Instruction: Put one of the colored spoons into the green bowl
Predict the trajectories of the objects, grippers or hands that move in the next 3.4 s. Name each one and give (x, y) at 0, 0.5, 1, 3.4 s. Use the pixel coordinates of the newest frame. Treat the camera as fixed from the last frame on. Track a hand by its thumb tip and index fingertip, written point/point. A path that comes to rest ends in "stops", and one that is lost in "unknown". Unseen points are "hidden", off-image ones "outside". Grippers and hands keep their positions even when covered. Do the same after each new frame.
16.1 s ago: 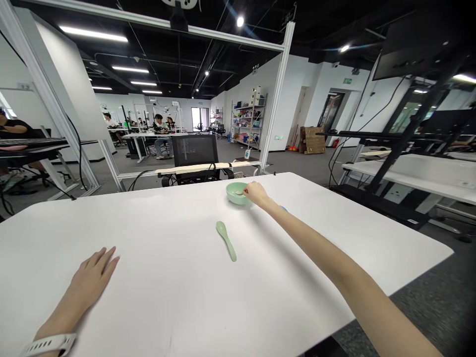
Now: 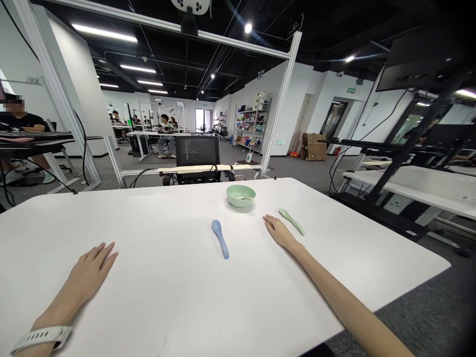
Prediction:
beige spoon: (245, 198) (245, 198) (243, 199) (260, 220)
green spoon: (292, 221) (292, 221) hidden (258, 225)
right hand: (267, 223)/(261, 219) (268, 220)/(262, 216) (246, 195)/(246, 197) (260, 231)/(266, 233)

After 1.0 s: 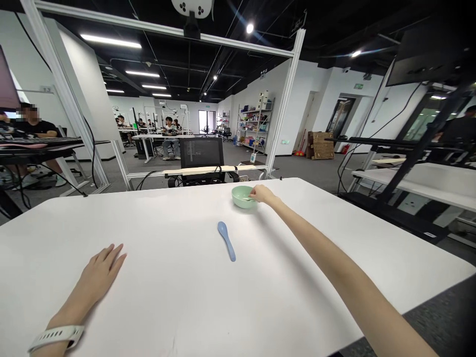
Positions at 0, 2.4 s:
beige spoon: (248, 199) (267, 221)
right hand: (251, 195)/(252, 197) (267, 232)/(273, 234)

